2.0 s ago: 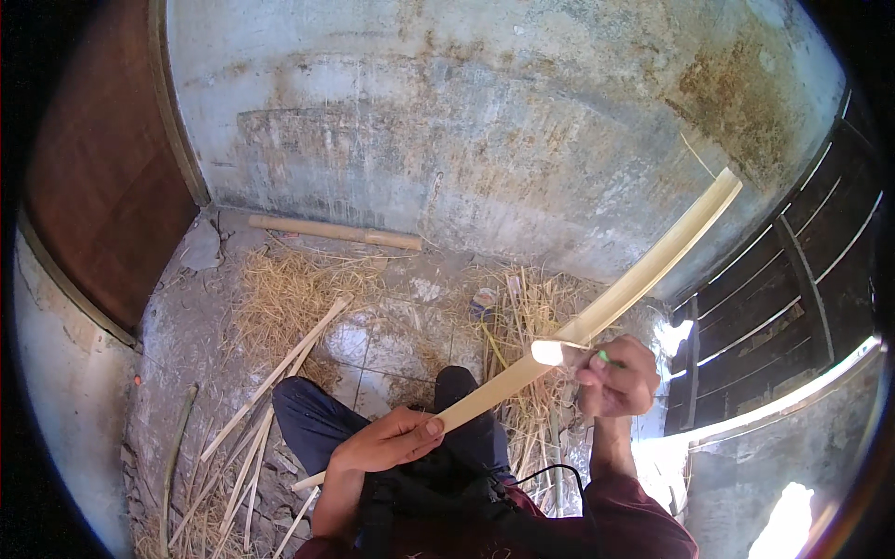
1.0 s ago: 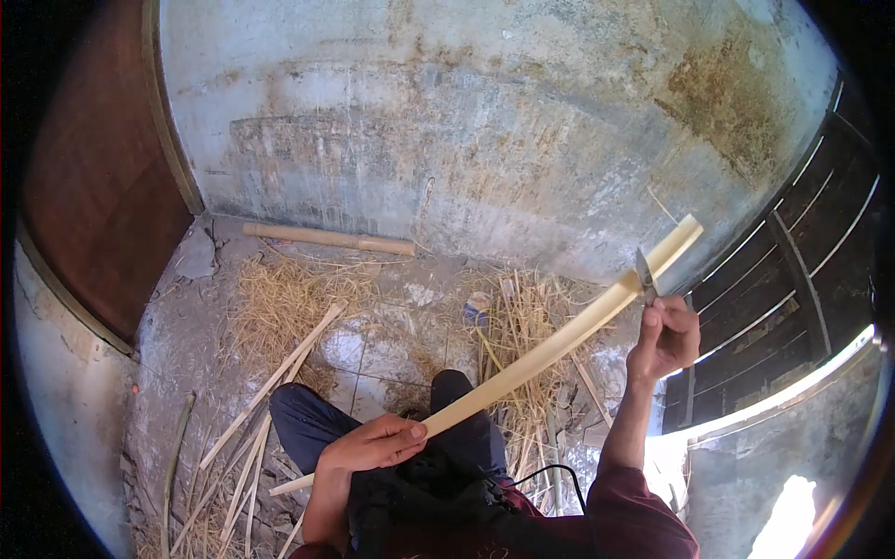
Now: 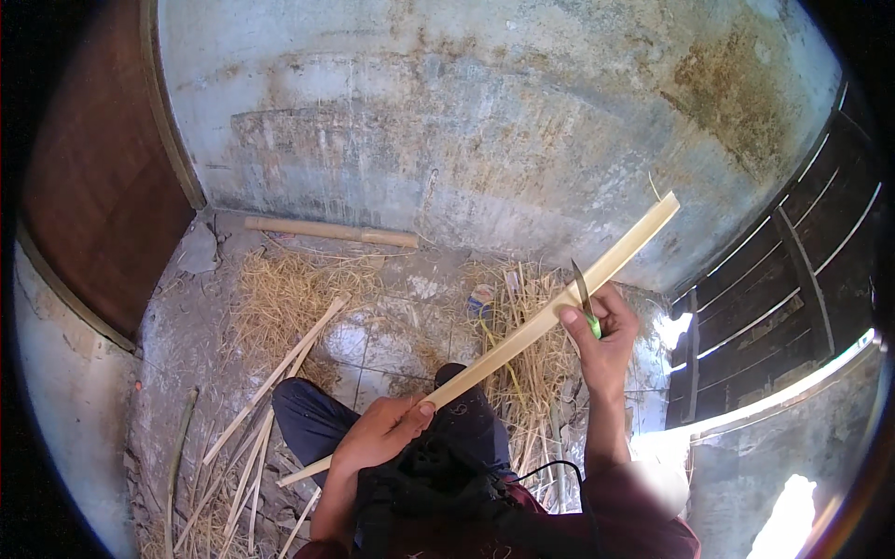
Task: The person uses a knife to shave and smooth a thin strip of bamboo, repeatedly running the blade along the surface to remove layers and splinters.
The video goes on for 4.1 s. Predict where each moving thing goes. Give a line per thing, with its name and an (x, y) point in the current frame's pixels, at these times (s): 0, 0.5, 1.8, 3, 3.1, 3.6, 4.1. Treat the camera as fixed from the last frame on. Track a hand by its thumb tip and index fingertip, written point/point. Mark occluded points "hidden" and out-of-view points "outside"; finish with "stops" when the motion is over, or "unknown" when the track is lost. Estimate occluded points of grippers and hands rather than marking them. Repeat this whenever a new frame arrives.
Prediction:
green-handled knife: (587, 306) (577, 318) (489, 362) (485, 364) (492, 362) (497, 363) (509, 366)
left hand: (430, 406)/(419, 426) (473, 384)/(471, 377) (466, 378)/(467, 386) (471, 371)/(455, 387) (474, 369)/(457, 385) (479, 376)/(464, 382) (489, 382)/(472, 379)
right hand: (560, 310)/(575, 283) (545, 325)/(551, 300) (490, 381)/(516, 368) (485, 379)/(507, 377) (489, 376)/(510, 375) (496, 376)/(521, 379) (508, 377)/(535, 384)

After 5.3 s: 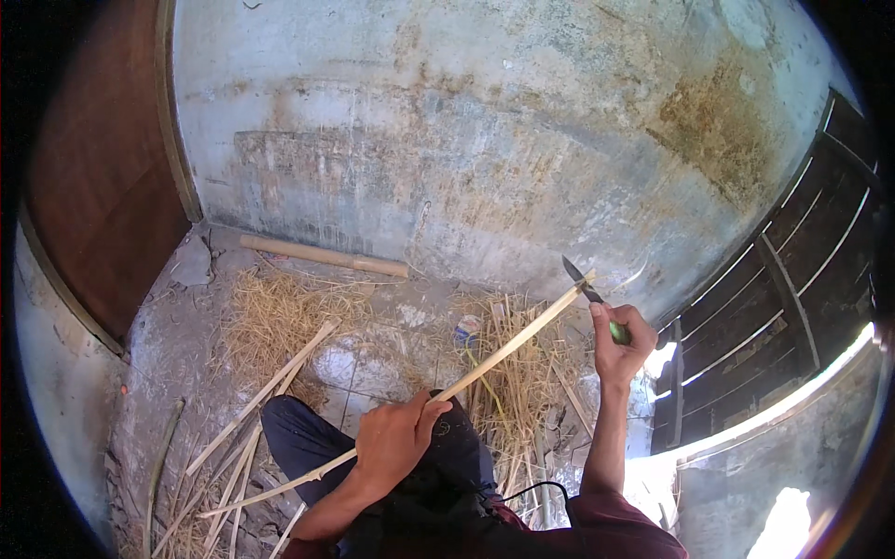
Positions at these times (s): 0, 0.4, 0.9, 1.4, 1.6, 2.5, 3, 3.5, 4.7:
long pale bamboo strip: (439, 400) (440, 401) (443, 400) (443, 408) (452, 413) (485, 440) (467, 429) (435, 430) (411, 412)
green-handled knife: (593, 296) (599, 301) (645, 332) (592, 321) (592, 335) (634, 399) (640, 379) (615, 362) (568, 355)
left hand: (445, 404)/(424, 410) (442, 407)/(425, 414) (442, 405)/(426, 415) (450, 410)/(430, 420) (460, 416)/(439, 423) (509, 437)/(488, 443) (477, 432)/(468, 433) (429, 434)/(415, 445) (407, 415)/(401, 421)
right hand: (596, 308)/(605, 319) (604, 312)/(610, 320) (609, 322)/(640, 303) (587, 328)/(601, 296) (596, 340)/(604, 315) (621, 392)/(626, 399) (611, 388)/(616, 382) (578, 382)/(589, 375) (552, 349)/(555, 343)

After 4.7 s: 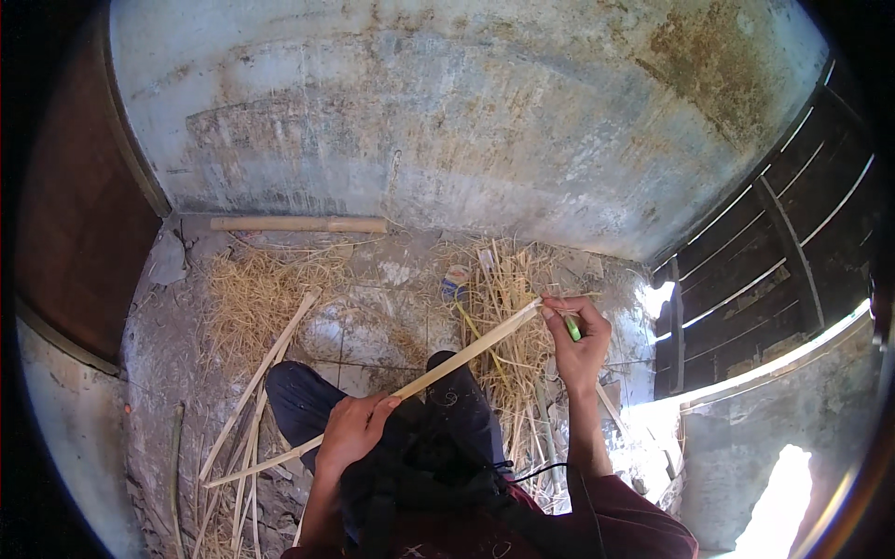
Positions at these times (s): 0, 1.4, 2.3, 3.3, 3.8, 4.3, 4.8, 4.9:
long pale bamboo strip: (394, 398) (396, 389) (398, 397) (412, 410) (416, 404) (354, 311) (324, 307) (323, 325)
green-handled knife: (566, 319) (545, 307) (572, 302) (595, 305) (625, 293) (626, 298) (583, 330) (581, 327)
left hand: (392, 400)/(388, 405) (390, 393)/(381, 411) (392, 401)/(389, 411) (420, 409)/(412, 416) (404, 410)/(392, 384) (354, 405)/(368, 384) (306, 305)/(324, 273) (299, 310)/(317, 295)
right hand: (547, 313)/(550, 305) (520, 318)/(535, 298) (537, 313)/(558, 299) (576, 315)/(571, 300) (599, 297)/(593, 304) (616, 290)/(601, 292) (583, 315)/(568, 317) (576, 319)/(560, 321)

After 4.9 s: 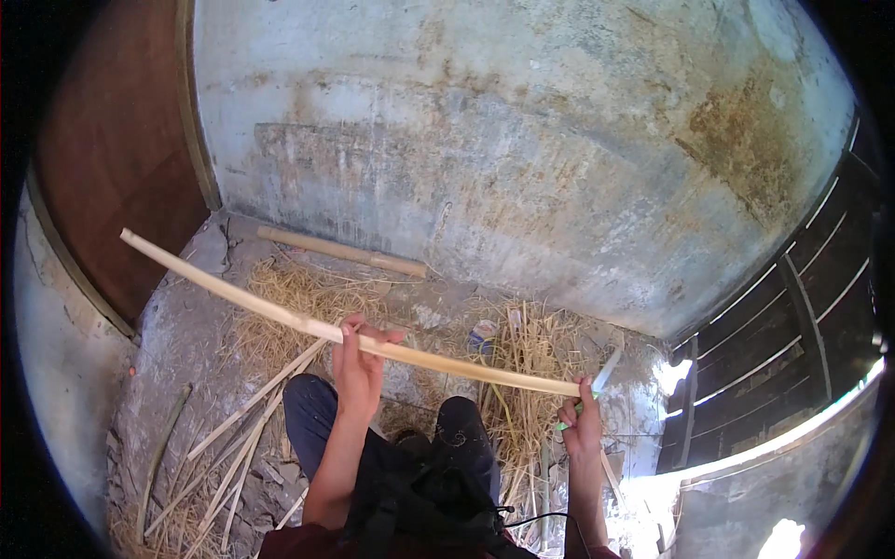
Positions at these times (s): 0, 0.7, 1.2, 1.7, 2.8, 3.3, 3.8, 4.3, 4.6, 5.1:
long pale bamboo strip: (364, 344) (332, 195) (394, 264) (396, 274) (396, 270) (432, 251) (445, 251) (455, 169) (483, 97) (475, 126)
green-handled knife: (594, 389) (580, 388) (575, 385) (556, 369) (547, 371) (565, 384) (573, 394) (564, 384) (566, 393) (552, 395)
left hand: (346, 325)/(364, 316) (334, 209)/(348, 231) (390, 272)/(389, 300) (389, 283)/(395, 309) (352, 394)/(354, 400) (394, 379)/(396, 393) (405, 394)/(407, 415) (398, 364)/(402, 387) (431, 257)/(435, 284) (442, 248)/(448, 270)
right hand: (591, 380)/(576, 381) (568, 389)/(559, 385) (560, 393)/(554, 386) (544, 382)/(540, 368) (536, 384)/(533, 370) (553, 398)/(551, 382) (562, 409)/(556, 396) (555, 397)/(545, 388) (556, 406)/(547, 397) (546, 407)/(537, 399)

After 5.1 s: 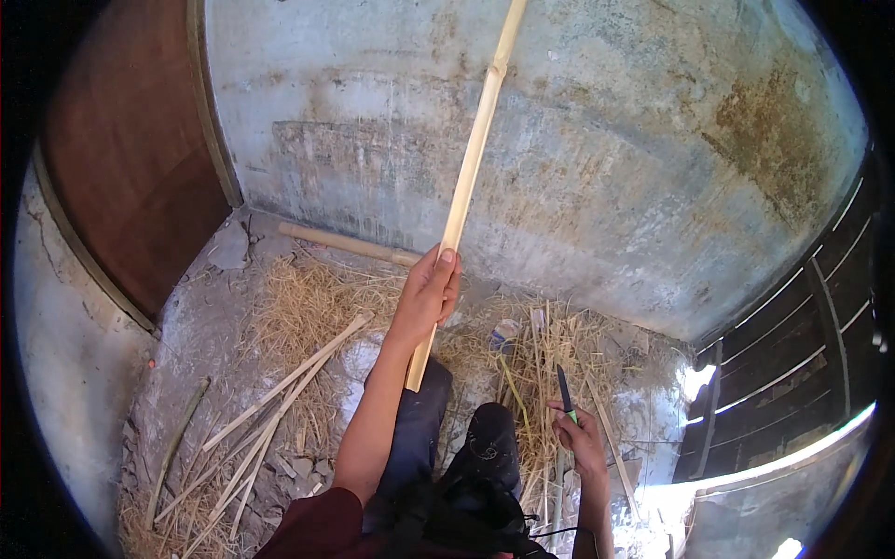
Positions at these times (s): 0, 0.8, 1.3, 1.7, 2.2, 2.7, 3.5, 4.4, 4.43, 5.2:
long pale bamboo strip: (484, 119) (492, 134) (505, 140) (506, 139) (514, 139) (511, 141) (517, 136) (506, 142) (506, 142) (504, 99)
green-handled knife: (568, 402) (525, 359) (473, 345) (478, 338) (484, 327) (472, 329) (457, 342) (453, 345) (453, 345) (462, 347)
left hand: (451, 250)/(458, 272) (430, 368)/(429, 355) (438, 364)/(433, 347) (439, 368)/(431, 340) (451, 354)/(446, 331) (447, 363)/(437, 355) (447, 365)/(437, 357) (407, 362)/(418, 341) (408, 361)/(419, 340) (424, 353)/(420, 333)
right hand: (560, 415)/(552, 406) (528, 375)/(535, 352) (483, 360)/(483, 339) (487, 354)/(490, 334) (491, 346)/(496, 325) (482, 347)/(487, 327) (459, 355)/(469, 333) (473, 354)/(478, 344) (473, 354)/(479, 344) (473, 351)/(465, 322)

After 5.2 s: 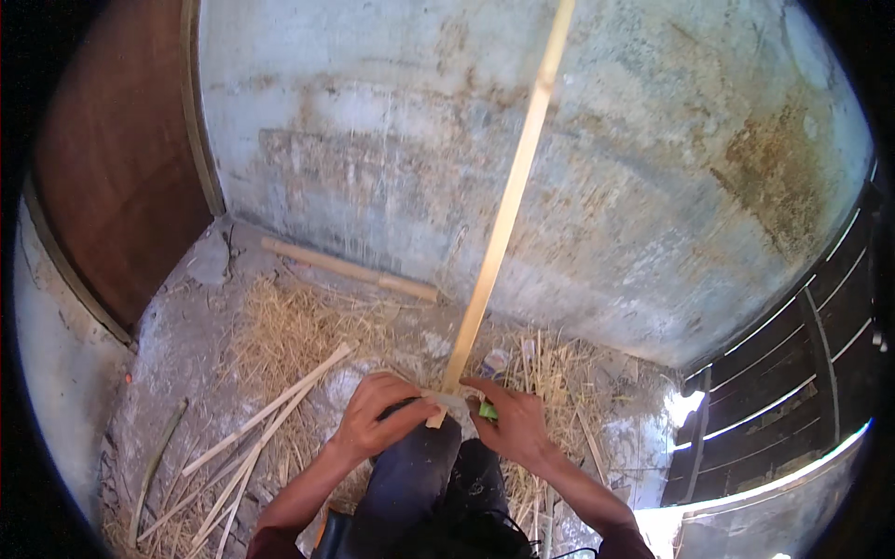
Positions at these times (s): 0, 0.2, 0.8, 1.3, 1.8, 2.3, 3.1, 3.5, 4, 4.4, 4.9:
long pale bamboo strip: (531, 133) (530, 122) (550, 109) (574, 30) (575, 13) (580, 41) (591, 12) (604, 20) (594, 28) (595, 34) (580, 34)
green-handled knife: (464, 405) (477, 389) (455, 403) (508, 302) (518, 269) (573, 289) (548, 336) (518, 342) (529, 336) (521, 365) (498, 354)
left hand: (425, 415)/(422, 397) (436, 407)/(414, 365) (443, 435)/(436, 417) (480, 365)/(474, 352) (495, 343)/(484, 328) (528, 343)/(507, 334) (488, 513)/(437, 385) (535, 508)/(565, 414) (562, 461)/(544, 387) (541, 484)/(495, 403) (503, 498)/(487, 434)
right hand: (476, 409)/(469, 379) (470, 393)/(475, 358) (442, 409)/(445, 374) (484, 318)/(489, 273) (498, 293)/(496, 249) (546, 305)/(540, 264) (561, 350)/(561, 345) (520, 359)/(536, 339) (526, 338)/(540, 320) (536, 372)/(539, 359) (523, 361)/(528, 352)

